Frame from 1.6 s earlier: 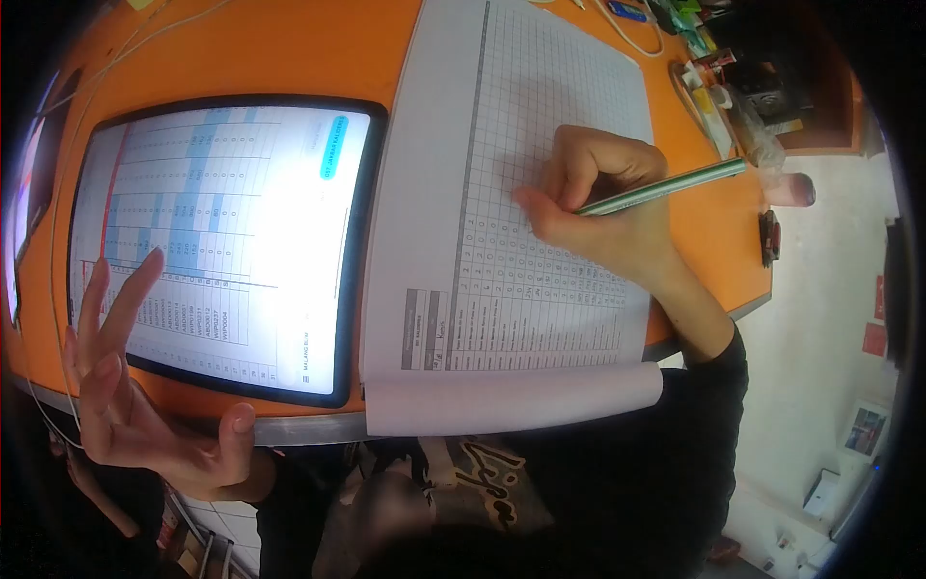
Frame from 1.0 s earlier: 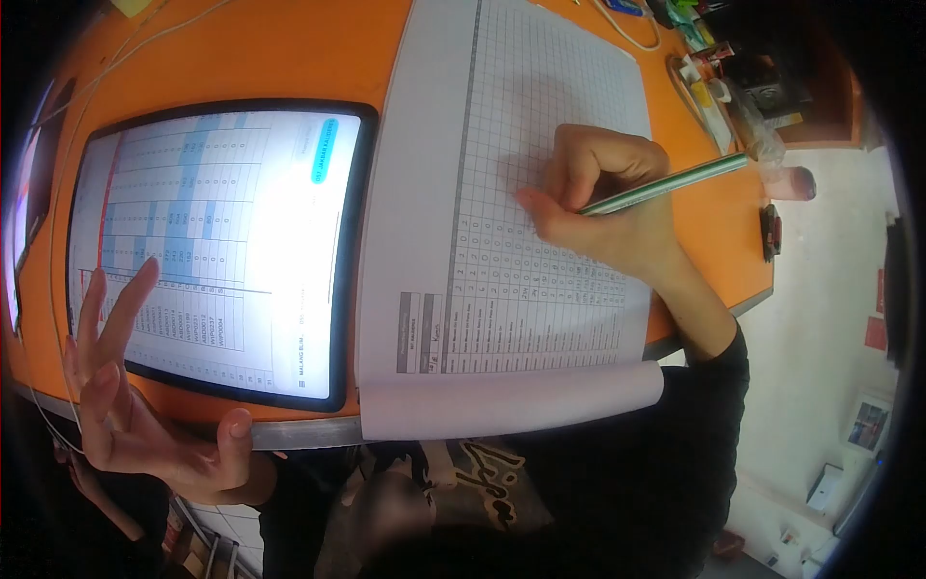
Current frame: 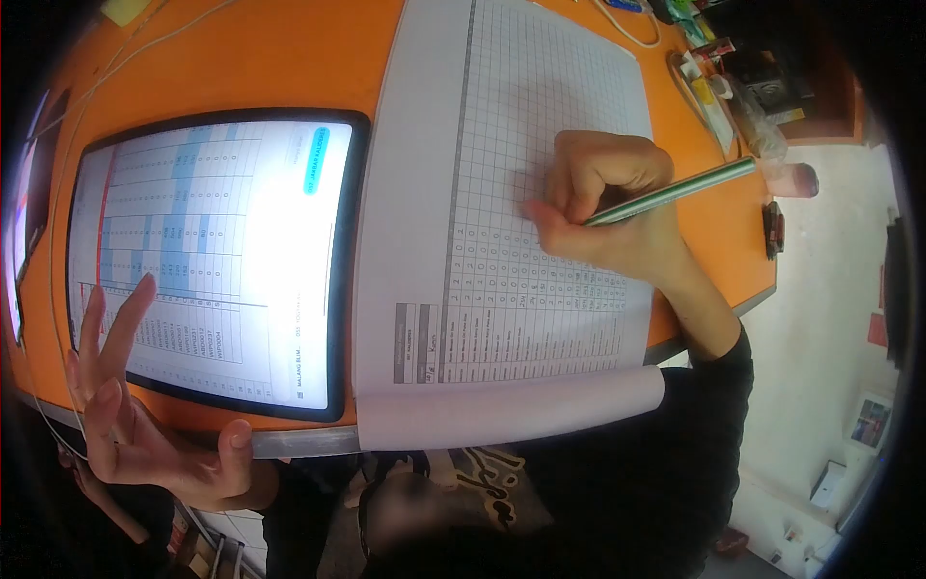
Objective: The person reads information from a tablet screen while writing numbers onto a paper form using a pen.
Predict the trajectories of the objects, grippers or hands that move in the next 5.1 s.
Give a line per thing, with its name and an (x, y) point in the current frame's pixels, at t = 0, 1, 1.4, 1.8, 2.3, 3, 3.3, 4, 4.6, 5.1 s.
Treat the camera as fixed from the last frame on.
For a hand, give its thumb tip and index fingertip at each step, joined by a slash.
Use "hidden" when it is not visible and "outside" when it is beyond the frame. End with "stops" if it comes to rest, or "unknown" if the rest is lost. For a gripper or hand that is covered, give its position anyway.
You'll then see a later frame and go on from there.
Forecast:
green striped pen: (654, 200) (676, 108) (670, 104) (672, 104) (673, 105) (677, 126) (599, 163) (588, 158) (589, 147) (591, 129)
left hand: (238, 408)/(121, 371) (126, 383)/(83, 367) (182, 365)/(143, 336) (176, 372)/(134, 345) (174, 368)/(128, 340) (172, 369)/(115, 343) (170, 364)/(71, 337) (170, 368)/(67, 341) (187, 372)/(146, 347) (187, 361)/(115, 335)
right hand: (530, 218)/(600, 222) (651, 49)/(644, 96) (637, 46)/(633, 95) (635, 46)/(633, 96) (633, 45)/(632, 97) (559, 82)/(601, 90) (443, 195)/(523, 195) (458, 183)/(529, 192) (454, 134)/(519, 143) (458, 151)/(528, 141)

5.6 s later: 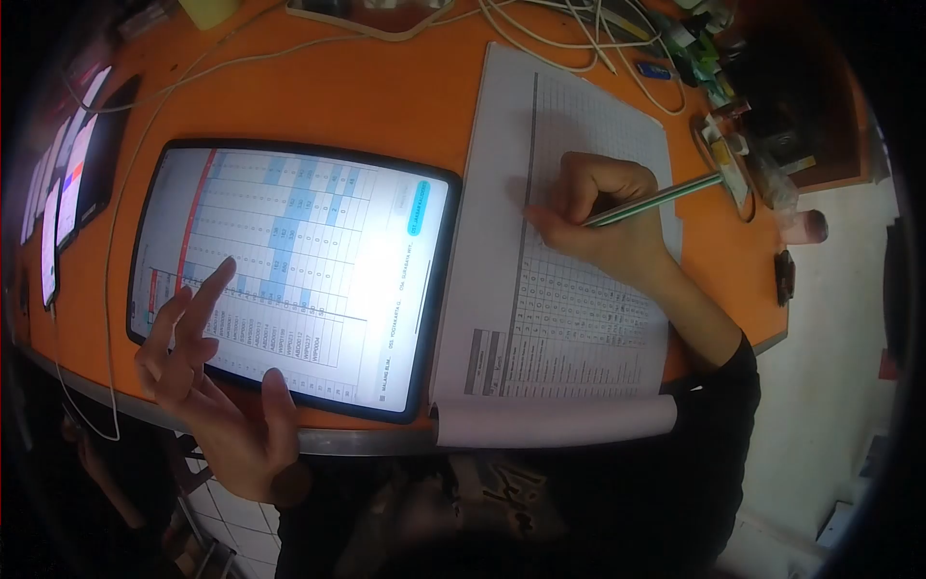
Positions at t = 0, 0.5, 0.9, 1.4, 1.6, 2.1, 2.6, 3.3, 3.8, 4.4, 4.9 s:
green striped pen: (637, 207) (634, 214) (633, 215) (649, 203) (669, 210) (668, 227) (669, 255) (695, 253) stops
left hand: (262, 359)/(186, 316) (265, 363)/(204, 340) (263, 359)/(209, 344) (265, 368)/(201, 331) (268, 368)/(207, 331) (266, 363)/(205, 347) (266, 365)/(207, 349) (269, 366)/(214, 344) (274, 364)/(220, 344) (265, 369)/(208, 348) (261, 367)/(200, 349)
right hand: (532, 220)/(591, 232) (527, 228)/(587, 235) (535, 228)/(589, 236) (558, 182)/(598, 193) (576, 193)/(614, 200) (581, 217)/(618, 214) (581, 246)/(622, 241) (615, 246)/(664, 269) (613, 261)/(662, 270) (617, 256)/(659, 263) (613, 253)/(659, 268)

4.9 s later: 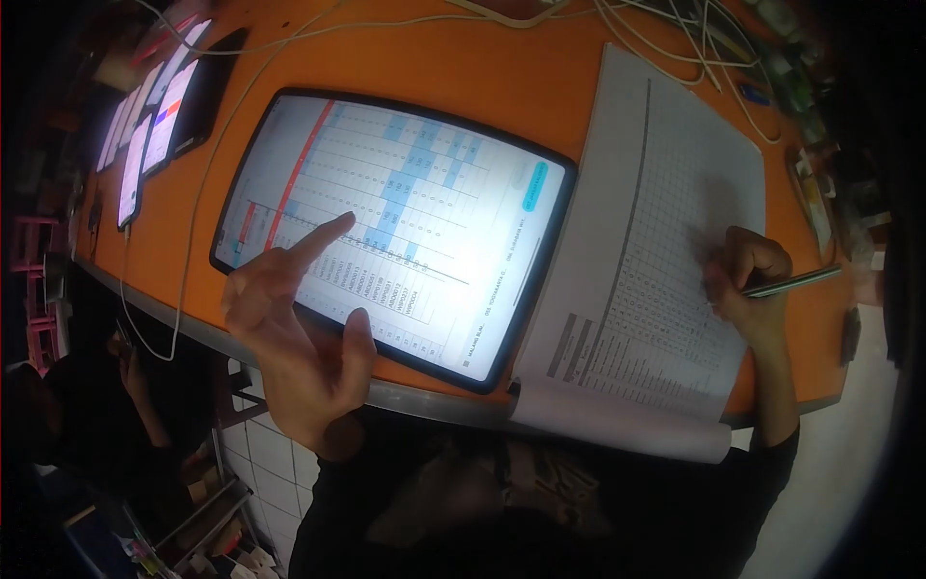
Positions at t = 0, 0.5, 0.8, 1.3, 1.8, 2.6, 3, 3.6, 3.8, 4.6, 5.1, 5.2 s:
left hand: (350, 310)/(296, 276) (357, 299)/(316, 273) (361, 299)/(315, 275) (357, 300)/(315, 275) (366, 304)/(304, 260) (356, 308)/(303, 253) (354, 305)/(307, 263) (358, 309)/(316, 268) (357, 316)/(316, 247) (364, 301)/(322, 259) (370, 310)/(319, 228) (369, 311)/(322, 227)

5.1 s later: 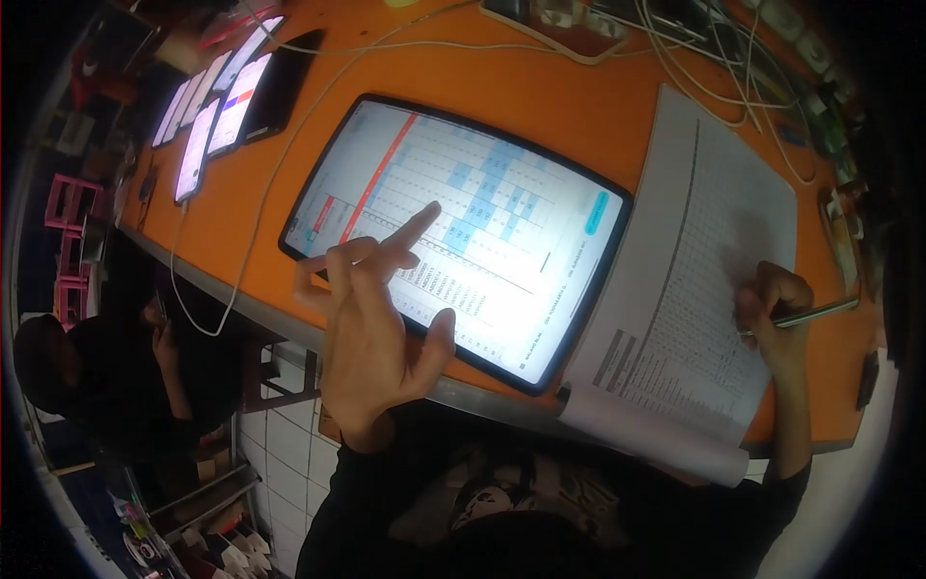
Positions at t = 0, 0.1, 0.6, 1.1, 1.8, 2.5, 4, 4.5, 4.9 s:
left hand: (442, 307)/(410, 226) (441, 309)/(411, 226) (435, 309)/(409, 226) (424, 307)/(406, 238) (424, 304)/(406, 238) (428, 306)/(413, 225) (430, 301)/(413, 227) (436, 297)/(406, 245) (426, 292)/(401, 266)
right hand: (740, 293)/(771, 322) (743, 292)/(772, 322) (742, 291)/(770, 322) (742, 289)/(769, 322) (743, 291)/(769, 322) (743, 291)/(769, 322) (740, 306)/(774, 323) stops

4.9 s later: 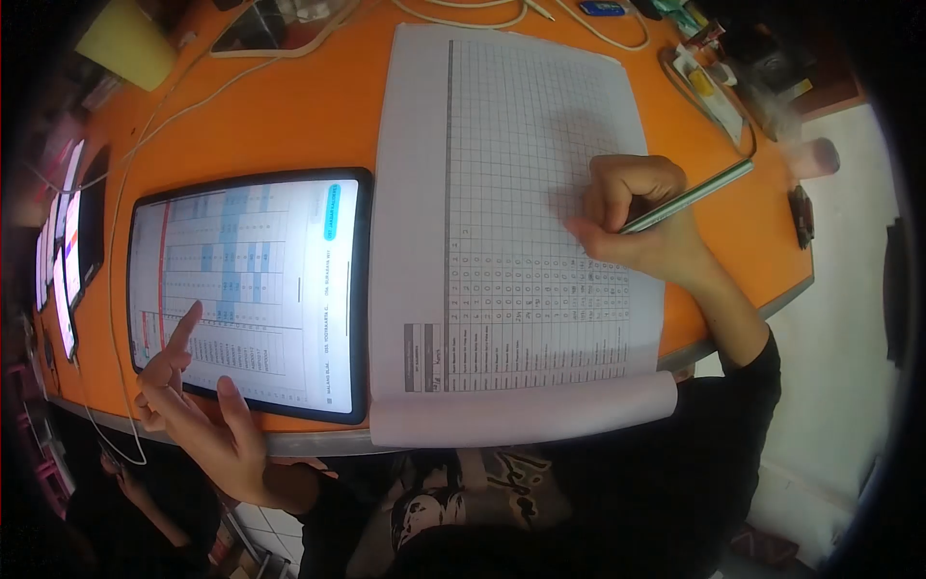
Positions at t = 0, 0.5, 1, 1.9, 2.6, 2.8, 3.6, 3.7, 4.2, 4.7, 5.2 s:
left hand: (218, 371)/(189, 360) (216, 371)/(187, 355) (219, 372)/(186, 352) (228, 375)/(181, 340) (225, 376)/(183, 348) (227, 377)/(185, 351) (221, 371)/(185, 356) (229, 382)/(181, 338) (221, 369)/(185, 356) stops

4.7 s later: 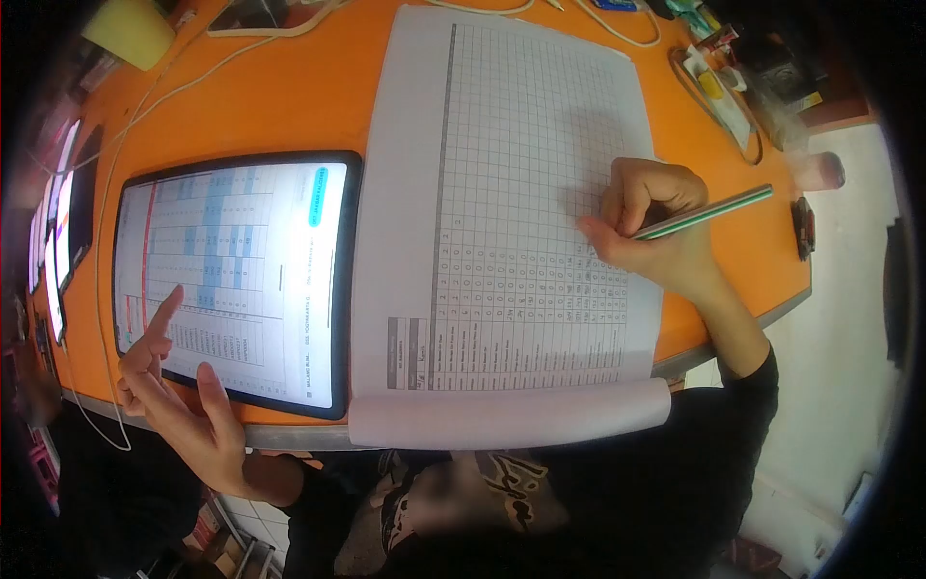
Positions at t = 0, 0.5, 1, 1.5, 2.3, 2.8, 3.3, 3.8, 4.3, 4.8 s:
green striped pen: (687, 220) (686, 221) (685, 221) (688, 218) (695, 229) (693, 220) (694, 225) (693, 223) (697, 218) (716, 229)
right hand: (585, 227)/(643, 237) (586, 224)/(644, 234) (586, 224)/(644, 234) (591, 226)/(648, 231) (590, 231)/(645, 235) (590, 228)/(646, 238) (593, 226)/(649, 237) (591, 223)/(648, 234) (609, 207)/(660, 221) (617, 228)/(670, 240)

